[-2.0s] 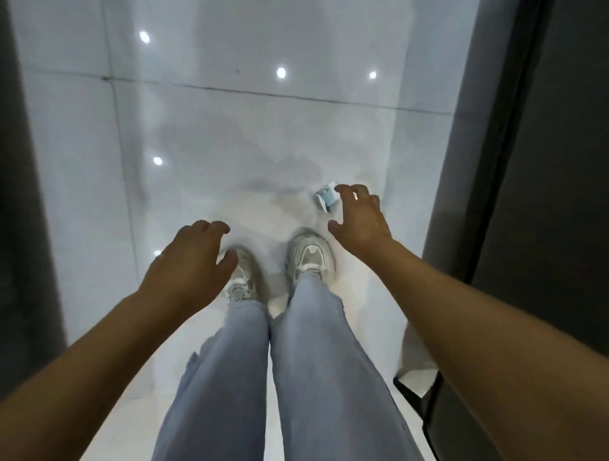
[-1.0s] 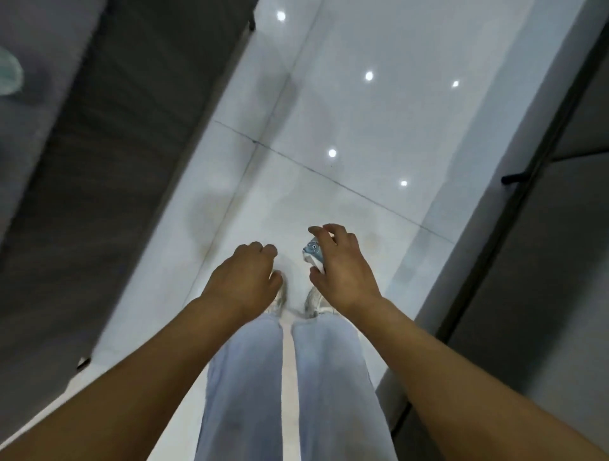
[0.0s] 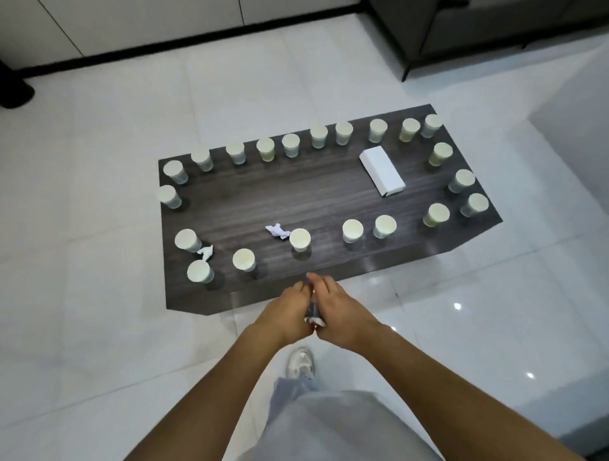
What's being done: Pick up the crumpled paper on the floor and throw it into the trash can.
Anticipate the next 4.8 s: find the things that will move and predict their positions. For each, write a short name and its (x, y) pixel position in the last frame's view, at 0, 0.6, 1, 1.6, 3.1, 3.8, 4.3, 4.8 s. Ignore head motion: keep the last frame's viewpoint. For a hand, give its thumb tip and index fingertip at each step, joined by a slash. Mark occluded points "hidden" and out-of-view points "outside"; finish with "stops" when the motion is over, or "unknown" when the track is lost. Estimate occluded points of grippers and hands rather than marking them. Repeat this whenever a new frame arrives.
crumpled blue and white paper: (314, 315) (259, 261) (241, 229) (231, 230) outside outside outside outside
crumpled lilac paper: (278, 231) (278, 231) (278, 231) (272, 226) outside outside outside outside
left hand: (314, 322)/(317, 282) (259, 270)/(248, 248) (245, 231)/(230, 222) (236, 231)/(223, 225) outside outside outside outside
right hand: (316, 324)/(308, 270) (291, 261)/(274, 235) (294, 214)/(284, 202) (280, 239)/(267, 226) outside outside outside outside

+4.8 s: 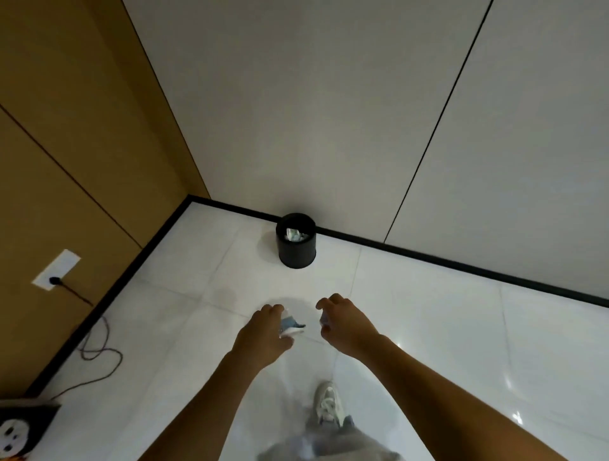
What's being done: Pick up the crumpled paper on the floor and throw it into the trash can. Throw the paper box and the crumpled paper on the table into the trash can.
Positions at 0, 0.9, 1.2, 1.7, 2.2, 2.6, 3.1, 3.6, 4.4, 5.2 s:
crumpled blue and white paper: (290, 325) (261, 182) (258, 182) (278, 197) (294, 186) hidden hidden hidden hidden hidden
crumpled lilac paper: (324, 319) (291, 183) (288, 173) hidden hidden hidden hidden hidden hidden hidden
left hand: (297, 335)/(285, 307) (261, 185)/(257, 177) (259, 183)/(254, 176) (278, 198)/(275, 192) (296, 192)/(294, 188) (299, 178)/(303, 173) (344, 228)/(355, 230) outside outside unknown
right hand: (324, 321)/(315, 302) (290, 190)/(290, 186) (288, 180)/(288, 174) (298, 201)/(302, 194) (306, 196)/(312, 190) (307, 187)/(315, 181) (355, 251)/(375, 252) outside outside unknown

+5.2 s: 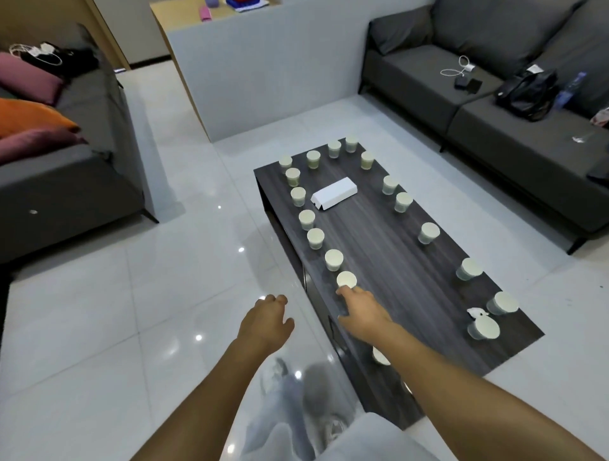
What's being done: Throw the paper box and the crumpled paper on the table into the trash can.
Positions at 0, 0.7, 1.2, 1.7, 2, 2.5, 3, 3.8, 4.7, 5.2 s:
crumpled white paper: (477, 313) (477, 313) (477, 313) (477, 313) (477, 313) (477, 313) (477, 313) (477, 313) (471, 302) (441, 303)
white paper box: (334, 193) (334, 193) (334, 193) (334, 193) (335, 194) (338, 201) (363, 212) (412, 266) (408, 271) (399, 270)
left hand: (292, 313)/(285, 294) (286, 185)/(285, 181) (303, 163)/(303, 164) (332, 180)/(333, 178) (343, 194)/(346, 179) (342, 206)/(355, 191) (362, 218)/(384, 206) (417, 276)/(439, 259) (416, 280)/(436, 263) (407, 281)/(426, 263)
right hand: (342, 313)/(340, 290) (320, 204)/(326, 197) (338, 173)/(344, 167) (345, 187)/(354, 184) (350, 203)/(359, 200) (353, 211)/(363, 209) (379, 237)/(391, 240) (454, 296)/(466, 298) (456, 297)/(467, 295) (440, 306)/(448, 299)

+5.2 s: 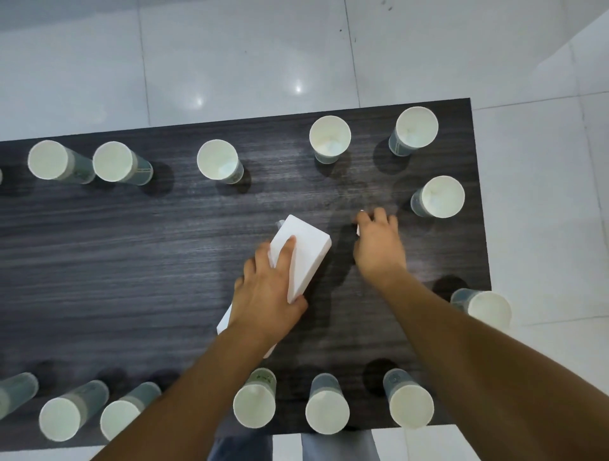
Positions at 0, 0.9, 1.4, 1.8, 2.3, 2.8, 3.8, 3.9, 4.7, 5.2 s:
crumpled white paper: (360, 228) outside hidden hidden hidden hidden outside outside outside hidden
white paper box: (276, 283) outside hidden hidden hidden hidden outside outside outside outside
left hand: (306, 291)/(287, 232) outside unknown
right hand: (367, 240)/(359, 214) outside unknown

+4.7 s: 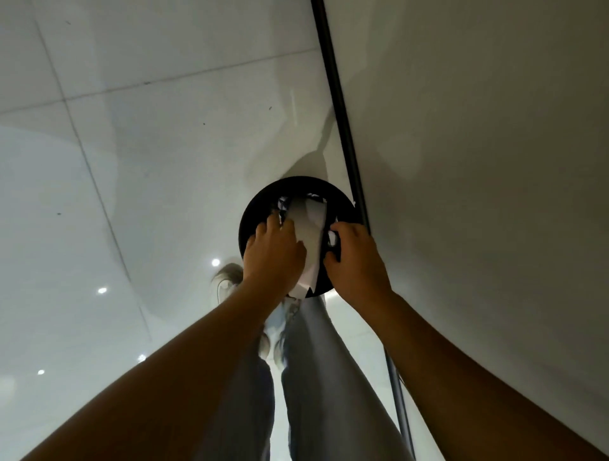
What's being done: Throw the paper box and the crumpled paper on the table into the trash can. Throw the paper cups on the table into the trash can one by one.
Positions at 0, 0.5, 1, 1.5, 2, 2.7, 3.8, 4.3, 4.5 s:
left hand: (301, 237)/(288, 218) outside/(11, 429) unknown
right hand: (328, 249)/(332, 223) outside/(195, 358) unknown

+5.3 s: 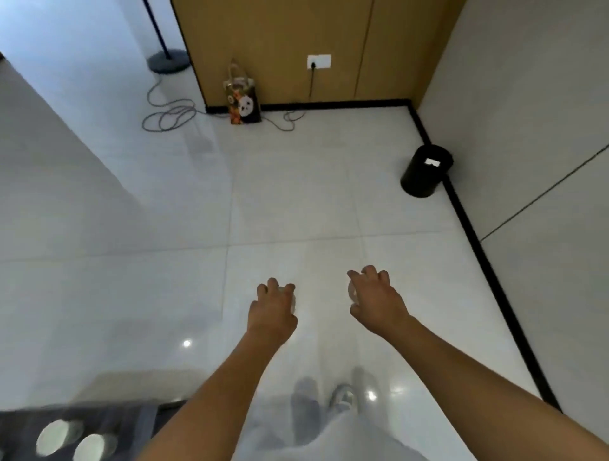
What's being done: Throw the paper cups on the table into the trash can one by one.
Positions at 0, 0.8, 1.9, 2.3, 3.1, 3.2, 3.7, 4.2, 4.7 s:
paper cup: (284, 300) (442, 144) (455, 84) (443, 115) (430, 149) (431, 145) (431, 145) (431, 145) hidden
paper cup: (360, 291) (491, 159) (484, 92) (459, 121) (439, 147) (441, 145) (455, 115) (478, 69) hidden
left hand: (288, 312)/(290, 287) (447, 149)/(450, 135) (461, 84)/(458, 78) (447, 114)/(444, 110) (435, 149)/(431, 145) (434, 146)/(430, 142) (441, 103)/(434, 102) (440, 85)/(429, 87) (423, 171)/(407, 179)
right hand: (360, 302)/(351, 274) (483, 163)/(488, 147) (478, 95)/(480, 91) (455, 123)/(456, 120) (436, 150)/(437, 146) (439, 148)/(439, 144) (451, 103)/(445, 101) (443, 82)/(429, 77) (416, 159)/(396, 162)

